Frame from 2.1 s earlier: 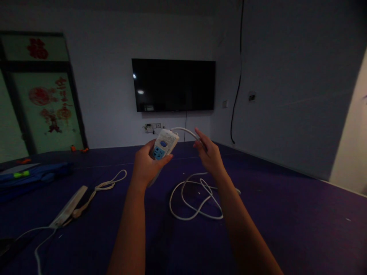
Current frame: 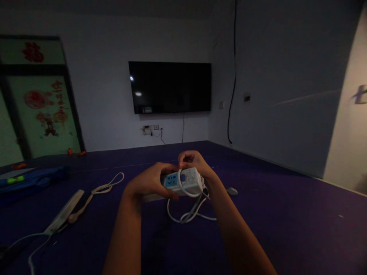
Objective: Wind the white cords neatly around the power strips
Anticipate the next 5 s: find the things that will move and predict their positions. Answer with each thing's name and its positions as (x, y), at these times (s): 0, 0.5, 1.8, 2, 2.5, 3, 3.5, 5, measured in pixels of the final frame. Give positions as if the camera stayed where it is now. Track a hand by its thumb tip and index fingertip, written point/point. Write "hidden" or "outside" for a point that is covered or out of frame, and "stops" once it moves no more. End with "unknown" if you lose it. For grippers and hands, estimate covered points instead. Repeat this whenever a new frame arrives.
white power strip with blue sockets and cord: (171, 184) (162, 165) (151, 166) (156, 174) (163, 177) (169, 178) (171, 173) (169, 153)
left hand: (179, 200)/(185, 181) (172, 166)/(165, 153) (163, 171)/(151, 149) (168, 181)/(166, 152) (173, 190)/(176, 159) (178, 191)/(181, 158) (168, 184)/(171, 162) (176, 167)/(168, 150)
right hand: (177, 166)/(181, 166) (173, 158)/(175, 165) (173, 167)/(172, 168) (175, 169)/(174, 170) (179, 175)/(175, 164) (183, 182)/(178, 171) (183, 176)/(179, 166) (185, 155)/(183, 164)

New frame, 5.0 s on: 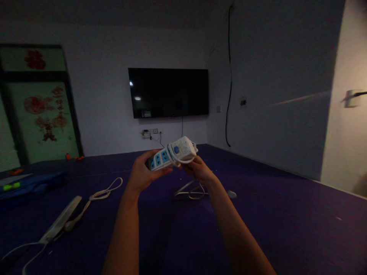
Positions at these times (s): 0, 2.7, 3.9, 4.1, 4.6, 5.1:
white power strip with blue sockets and cord: (167, 157) (108, 153) (168, 152) (177, 153) (157, 151) (153, 155)
left hand: (173, 171)/(165, 154) (120, 152)/(104, 145) (174, 161)/(160, 144) (181, 163)/(170, 142) (164, 155)/(148, 142) (157, 163)/(147, 150)
right hand: (182, 160)/(181, 168) (223, 178)/(228, 181) (189, 150)/(184, 152) (195, 150)/(190, 150) (174, 158)/(174, 164) (169, 167)/(173, 170)

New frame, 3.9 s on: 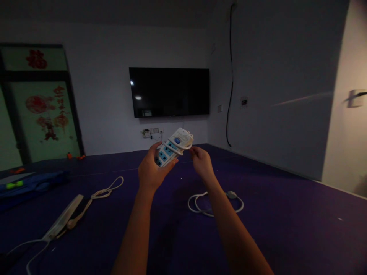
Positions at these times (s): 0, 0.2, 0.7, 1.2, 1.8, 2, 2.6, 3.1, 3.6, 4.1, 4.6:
white power strip with blue sockets and cord: (169, 152) (178, 153) (158, 151) (154, 155) (172, 171) (176, 175) (196, 188) (201, 186) (198, 166) (165, 149) (156, 151)
left hand: (175, 160)/(161, 143) (182, 163)/(171, 142) (164, 155)/(149, 142) (157, 162)/(148, 150) (171, 177)/(180, 163) (174, 178)/(184, 167) (193, 194)/(197, 183) (198, 197)/(201, 177) (202, 183)/(191, 150) (174, 155)/(159, 139) (163, 156)/(146, 147)
right hand: (189, 150)/(185, 151) (195, 150)/(190, 150) (175, 158)/(174, 164) (170, 167)/(174, 169) (185, 173)/(185, 160) (188, 179)/(186, 160) (195, 175)/(189, 161) (196, 163)/(191, 159) (197, 154)/(190, 154) (180, 157)/(179, 165) (177, 170)/(174, 174)

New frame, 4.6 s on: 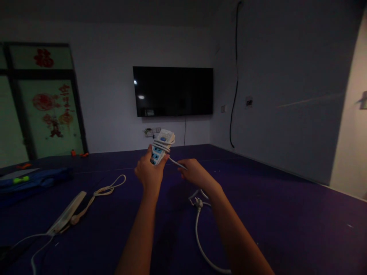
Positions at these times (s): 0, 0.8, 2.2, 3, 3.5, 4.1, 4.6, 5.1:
white power strip with blue sockets and cord: (159, 150) (165, 170) (144, 170) (197, 198) (192, 188) (163, 152) (134, 152) (150, 152)
left hand: (166, 155)/(149, 145) (171, 180)/(173, 160) (151, 176)/(145, 165) (201, 218)/(202, 186) (191, 206)/(192, 168) (168, 157)/(162, 147) (133, 146)/(132, 153) (158, 153)/(141, 148)
right hand: (179, 169)/(176, 174) (185, 171)/(176, 168) (199, 160)/(201, 167) (203, 151)/(201, 158) (192, 159)/(191, 164) (187, 158)/(186, 166) (168, 167)/(170, 175) (170, 163)/(174, 167)

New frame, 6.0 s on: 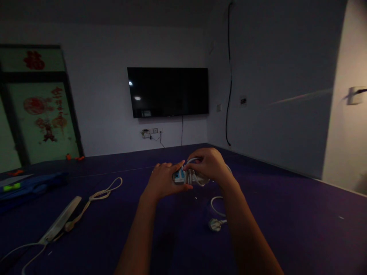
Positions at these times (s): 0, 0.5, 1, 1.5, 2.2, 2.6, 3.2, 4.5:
white power strip with blue sockets and cord: (179, 175) (189, 185) (193, 185) (175, 162) (134, 152) (143, 153) (173, 169) (164, 164)
left hand: (193, 190)/(183, 163) (197, 208)/(192, 160) (195, 206)/(193, 161) (183, 175)/(172, 149) (136, 148)/(133, 149) (154, 153)/(132, 149) (189, 180)/(175, 155) (172, 167)/(162, 156)
right hand: (185, 165)/(187, 164) (188, 174)/(190, 171) (188, 166)/(187, 168) (175, 167)/(177, 170) (165, 172)/(169, 178) (165, 168)/(167, 171) (181, 163)/(179, 165) (179, 168)/(178, 146)

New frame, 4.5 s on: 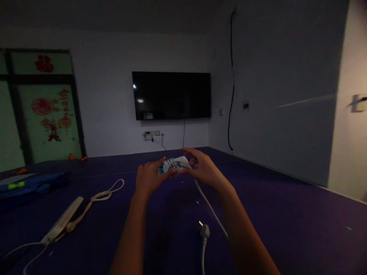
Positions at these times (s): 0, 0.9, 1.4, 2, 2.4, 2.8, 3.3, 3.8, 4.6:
white power strip with blue sockets and cord: (166, 167) (186, 187) (193, 184) (167, 159) (152, 157) (164, 160) (170, 164) (171, 168) (157, 167)
left hand: (175, 170)/(164, 159) (193, 190)/(186, 173) (195, 192)/(183, 159) (170, 159)/(165, 154) (154, 153)/(152, 158) (167, 159)/(155, 157) (173, 180)/(164, 151) (181, 179)/(169, 158) (165, 173)/(155, 159)
right hand: (181, 171)/(181, 150) (201, 155)/(197, 156) (191, 161)/(190, 168) (176, 171)/(184, 180) (168, 175)/(175, 185) (169, 174)/(172, 177) (179, 168)/(184, 167) (178, 175)/(179, 172) (196, 179)/(200, 180)

